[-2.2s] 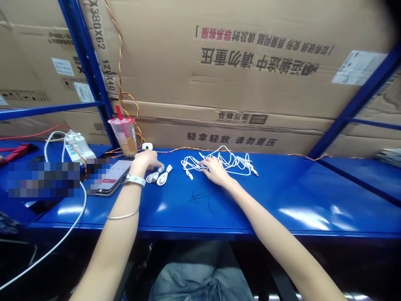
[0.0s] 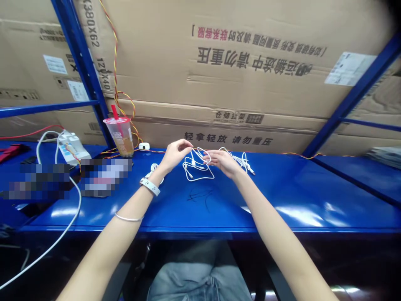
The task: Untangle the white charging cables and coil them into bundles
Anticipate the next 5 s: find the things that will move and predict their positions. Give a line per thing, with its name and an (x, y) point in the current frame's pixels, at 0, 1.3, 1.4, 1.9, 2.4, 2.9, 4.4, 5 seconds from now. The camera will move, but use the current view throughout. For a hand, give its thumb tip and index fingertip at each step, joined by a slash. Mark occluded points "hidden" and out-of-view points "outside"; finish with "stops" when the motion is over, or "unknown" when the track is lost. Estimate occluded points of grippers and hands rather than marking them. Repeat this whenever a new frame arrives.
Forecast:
white charging cable: (200, 156) (198, 156) (197, 156) (197, 155) (206, 144) (222, 143) (188, 140) (182, 147)
left hand: (189, 150)/(193, 149) (195, 148)/(189, 151) (193, 147)/(187, 149) (199, 149)/(192, 151) (186, 137)/(179, 142) (206, 156)/(202, 152) (196, 139)/(192, 139) (190, 139)/(189, 139)
right hand: (207, 157)/(204, 154) (214, 155)/(214, 159) (212, 160)/(212, 161) (210, 158)/(210, 159) (242, 141)/(237, 143) (246, 114)/(242, 116) (203, 141)/(206, 144) (190, 144)/(191, 148)

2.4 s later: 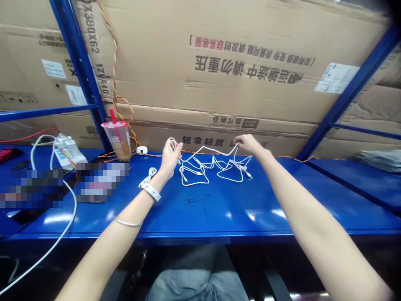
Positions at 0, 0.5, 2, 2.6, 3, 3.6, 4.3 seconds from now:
white charging cable: (204, 148) (219, 147) (186, 144) (180, 151) (167, 147) (178, 147) (191, 161)
left hand: (184, 142)/(178, 146) (204, 160)/(200, 156) (194, 144)/(190, 143) (188, 143)/(187, 143) (164, 130)/(167, 139) (188, 142)/(186, 145) (203, 165)/(198, 170)
right hand: (239, 145)/(233, 147) (242, 120)/(238, 122) (201, 145)/(203, 149) (188, 148)/(189, 152) (189, 155)/(189, 151) (197, 151)/(197, 152) (193, 155)/(193, 155)

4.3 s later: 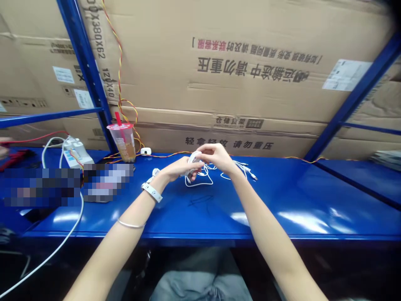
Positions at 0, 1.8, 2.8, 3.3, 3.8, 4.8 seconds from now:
white charging cable: (194, 161) (189, 147) (189, 149) (195, 154) (199, 156) (204, 155)
black twist tie: hidden hidden (204, 184) (198, 159) (199, 161) (204, 161)
left hand: (206, 166)/(201, 171) (194, 149)/(191, 153) (193, 151)/(191, 156) (200, 154)/(196, 160) (203, 155)/(199, 163) (207, 155)/(202, 164)
right hand: (196, 155)/(196, 156) outside (206, 182)/(205, 184) (199, 157)/(201, 160) (197, 160)/(200, 162) (208, 161)/(204, 164)

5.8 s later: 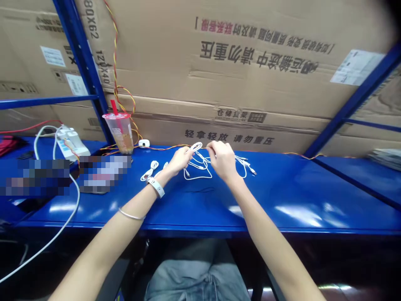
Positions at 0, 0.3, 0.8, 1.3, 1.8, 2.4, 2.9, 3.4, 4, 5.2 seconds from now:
white charging cable: (199, 147) (198, 147) (201, 152) (205, 157) (205, 159) (203, 156) (203, 158) (204, 160) (204, 158) (156, 160)
right hand: (208, 147)/(206, 151) (202, 153)/(203, 153) (201, 154)/(200, 158) (202, 157)/(204, 161) (204, 158)/(206, 159) (203, 154)/(202, 154) (205, 158)/(200, 158) (205, 160)/(201, 162) (204, 158)/(205, 166) (208, 154)/(205, 158)

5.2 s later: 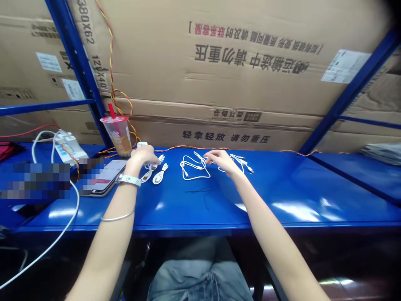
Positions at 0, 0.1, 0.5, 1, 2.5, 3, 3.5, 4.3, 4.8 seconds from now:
white charging cable: (155, 161) (154, 164) (155, 170) stops
white charging cable: (229, 161) (229, 161) (219, 160) (213, 159) (202, 159) (204, 154) (202, 145) (190, 140) (183, 141)
right hand: (206, 154)/(204, 158) (207, 156)/(204, 159) (208, 162)/(204, 163) (208, 165)/(206, 168) (209, 160)/(208, 162) (223, 154)/(219, 150) (217, 154)/(214, 150) (225, 133)/(220, 131) (233, 146)/(230, 150)

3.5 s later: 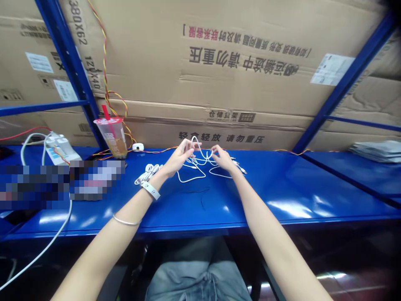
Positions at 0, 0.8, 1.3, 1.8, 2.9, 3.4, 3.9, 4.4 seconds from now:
white charging cable: (197, 146) (186, 141) (179, 142) (191, 142) (148, 132) (173, 139) (144, 133) (169, 139)
left hand: (197, 150)/(196, 149) (183, 138)/(179, 136) (177, 136)/(172, 132) (198, 148)/(194, 142) (151, 119)/(152, 128) (181, 132)/(183, 133) (146, 116)/(147, 127) (176, 131)/(177, 144)
right hand: (213, 155)/(210, 151) (221, 133)/(215, 132) (228, 147)/(226, 150) unknown

